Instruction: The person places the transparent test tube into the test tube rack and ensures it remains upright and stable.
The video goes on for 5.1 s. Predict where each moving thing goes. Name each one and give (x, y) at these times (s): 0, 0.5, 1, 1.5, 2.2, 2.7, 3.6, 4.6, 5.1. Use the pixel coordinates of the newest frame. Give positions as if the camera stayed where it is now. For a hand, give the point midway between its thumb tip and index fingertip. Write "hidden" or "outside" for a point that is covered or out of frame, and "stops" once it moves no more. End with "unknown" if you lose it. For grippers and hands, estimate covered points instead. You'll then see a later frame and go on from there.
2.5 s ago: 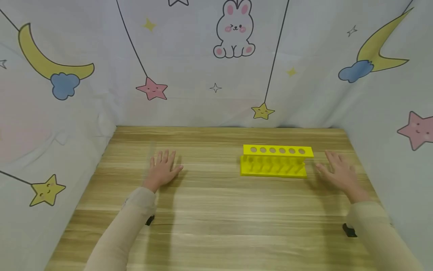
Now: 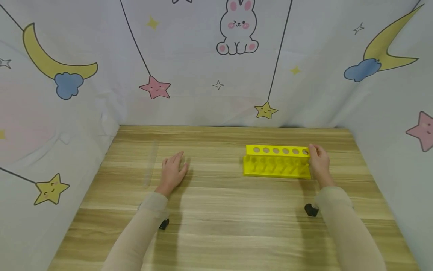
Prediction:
left hand: (183, 157) (177, 156) (173, 155) (166, 153) (158, 152) (154, 152) (151, 152) (151, 155) (152, 156)

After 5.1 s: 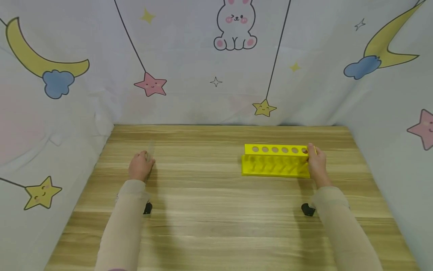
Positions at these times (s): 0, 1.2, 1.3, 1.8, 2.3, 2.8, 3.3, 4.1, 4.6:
transparent test tube: (148, 160) (149, 158) (149, 157) (150, 152) (149, 147) (148, 144) (148, 140) (149, 134) (150, 133)
left hand: (148, 156) (149, 153) (149, 153) (149, 148) (149, 145) (146, 142) (146, 137) (149, 130) (149, 130)

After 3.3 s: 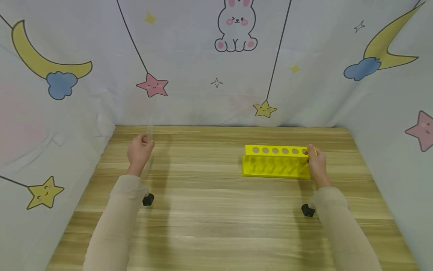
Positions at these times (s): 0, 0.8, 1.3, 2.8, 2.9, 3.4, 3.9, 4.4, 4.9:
transparent test tube: (150, 141) (151, 135) (152, 133) (171, 129) (173, 129) (182, 127) (189, 127) (198, 127) (205, 128)
left hand: (148, 138) (150, 131) (151, 130) (170, 127) (172, 127) (181, 125) (187, 126) (195, 126) (202, 128)

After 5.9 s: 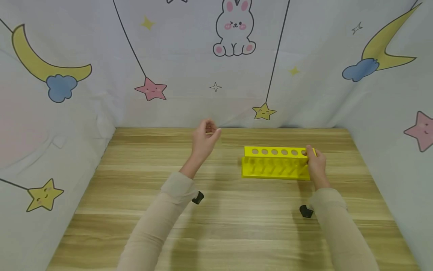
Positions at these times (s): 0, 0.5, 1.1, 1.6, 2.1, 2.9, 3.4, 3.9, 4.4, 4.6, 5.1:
transparent test tube: (218, 128) (226, 127) (234, 127) (242, 127) (246, 127) (255, 130) (258, 130) (259, 130) (259, 131) (259, 133) (259, 136)
left hand: (215, 127) (223, 126) (230, 126) (237, 126) (242, 126) (252, 131) (255, 130) (256, 130) (257, 133) stops

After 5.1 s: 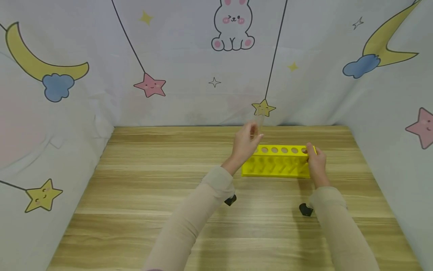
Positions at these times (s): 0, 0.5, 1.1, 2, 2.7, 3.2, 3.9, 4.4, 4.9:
transparent test tube: (258, 132) (257, 137) (256, 141) (256, 143) (257, 145) stops
left hand: (256, 133) (255, 136) (255, 139) stops

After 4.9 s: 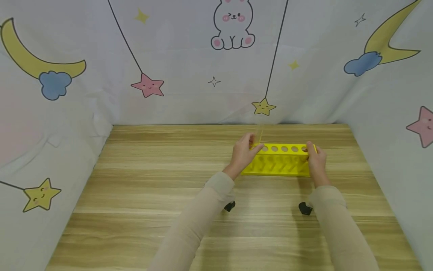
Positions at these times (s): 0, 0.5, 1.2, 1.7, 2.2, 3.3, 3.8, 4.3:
left hand: (255, 141) (251, 141) (244, 145) (236, 147) (231, 149) (218, 152) (208, 154) (199, 154)
right hand: (301, 146) (301, 146) (301, 145) (301, 145) (301, 145) (306, 143) (311, 148) (313, 149)

